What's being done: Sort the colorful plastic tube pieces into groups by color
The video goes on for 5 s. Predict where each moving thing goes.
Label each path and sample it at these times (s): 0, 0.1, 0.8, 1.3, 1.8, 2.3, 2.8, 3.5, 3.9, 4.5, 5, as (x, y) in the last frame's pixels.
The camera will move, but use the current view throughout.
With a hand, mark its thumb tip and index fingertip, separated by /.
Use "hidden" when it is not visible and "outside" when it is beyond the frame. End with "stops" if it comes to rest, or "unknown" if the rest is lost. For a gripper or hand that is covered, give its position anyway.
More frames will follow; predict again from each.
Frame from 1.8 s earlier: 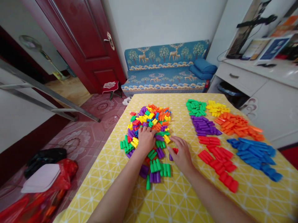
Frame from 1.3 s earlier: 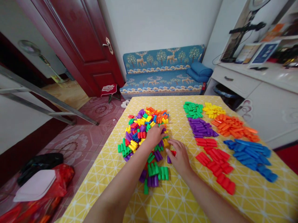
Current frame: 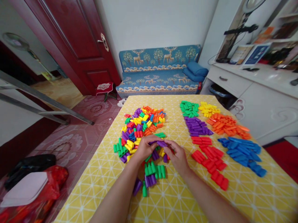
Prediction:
purple tube piece: (161, 144) (161, 144) (203, 118) (200, 120) hidden hidden hidden hidden hidden hidden hidden
purple tube piece: hidden hidden (153, 141) (152, 141) (153, 135) (161, 142) (170, 134) (180, 125) (181, 123) (214, 123) (209, 127)
left hand: (160, 143)/(164, 141) (160, 143)/(164, 142) (158, 141)/(161, 134) (151, 145)/(161, 135) (155, 139)/(154, 126) (162, 144)/(161, 141) (160, 142)/(161, 142) stops
right hand: (165, 147)/(164, 141) (164, 148)/(163, 142) (201, 121)/(203, 116) (199, 121)/(198, 118) (166, 141)/(163, 134) (163, 143)/(161, 140) (171, 136)/(170, 134) (184, 126)/(183, 123) (184, 123)/(184, 122) (215, 124)/(218, 123) (211, 127)/(209, 127)

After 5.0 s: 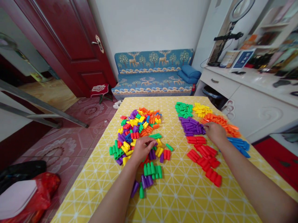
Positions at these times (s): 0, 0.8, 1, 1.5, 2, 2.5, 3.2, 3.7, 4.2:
green three-tube piece: (158, 172) (159, 170) (161, 169) (167, 167) stops
pile of mixed-color tube pieces: (138, 136) (140, 138) (141, 137) (144, 139) (146, 138) (145, 138) (147, 140) (147, 139) (146, 138)
left hand: (156, 141)/(157, 143) (118, 127)/(118, 126) (113, 131)/(116, 130) (136, 133)/(137, 128) (151, 130)/(156, 124) (130, 114)/(132, 117) (161, 133)/(161, 126) (129, 136)/(127, 129) (131, 128)/(129, 122)
right hand: (205, 126)/(203, 127) (138, 198)/(128, 189) (147, 160)/(144, 157) (158, 140)/(162, 130) (164, 135)/(165, 130) (166, 135)/(164, 131) (165, 135)/(165, 130) (166, 135)/(165, 130) (159, 137)/(163, 128)

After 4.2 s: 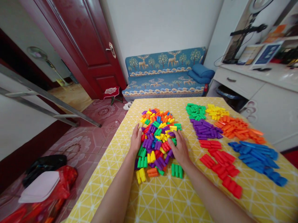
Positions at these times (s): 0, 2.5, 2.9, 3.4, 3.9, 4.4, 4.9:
green three-tube piece: hidden (169, 151) (169, 151) (175, 150) (179, 154) (198, 115) (196, 111)
left hand: (141, 129)/(139, 124) (142, 130)/(146, 127) stops
right hand: (169, 139)/(173, 131) (202, 111)/(201, 109) (173, 157)/(166, 145) (176, 148)/(174, 144) (179, 158)/(172, 149) (194, 118)/(196, 113) (192, 113)/(193, 107)

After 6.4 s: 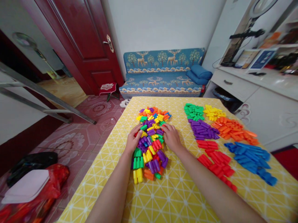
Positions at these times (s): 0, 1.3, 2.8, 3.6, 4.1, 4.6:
small red tube piece: (163, 128) (223, 146) hidden hidden hidden hidden
right hand: (166, 133)/(160, 127) (217, 143)/(216, 143) (206, 160)/(205, 154) (230, 161)/(226, 153) (224, 161)/(219, 154) (224, 162)/(220, 155)

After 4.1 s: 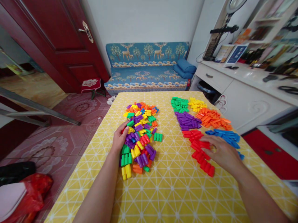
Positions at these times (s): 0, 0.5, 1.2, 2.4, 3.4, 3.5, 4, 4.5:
red three-tube piece: (144, 140) (144, 140) (144, 140) (193, 136) hidden hidden hidden hidden
red tube piece: hidden hidden hidden hidden (165, 146) (169, 145) (187, 135) (186, 136)
left hand: (129, 127)/(130, 122) (129, 127)/(130, 122) (129, 127)/(130, 122) (129, 127)/(130, 122) (164, 149)/(168, 144) (159, 144)/(163, 143) (146, 134)/(151, 132) (145, 134)/(150, 131)
right hand: (204, 147)/(200, 141) (205, 147)/(201, 142) (157, 149)/(152, 142) (194, 137)/(189, 135) (167, 150)/(166, 144) (173, 148)/(171, 143) (193, 139)/(187, 138) (189, 139)/(184, 139)

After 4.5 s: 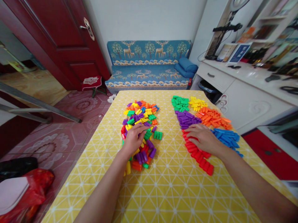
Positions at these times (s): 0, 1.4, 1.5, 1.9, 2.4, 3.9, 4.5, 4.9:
green three-tube piece: (158, 135) (158, 137) (159, 134) (185, 105) (186, 105) hidden hidden hidden
right hand: (189, 138)/(184, 137) (159, 139)/(160, 137) (161, 135)/(161, 135) (184, 105)/(185, 105) (189, 106)/(189, 105) (147, 139)/(147, 133) (153, 130)/(153, 137) (150, 134)/(150, 128)

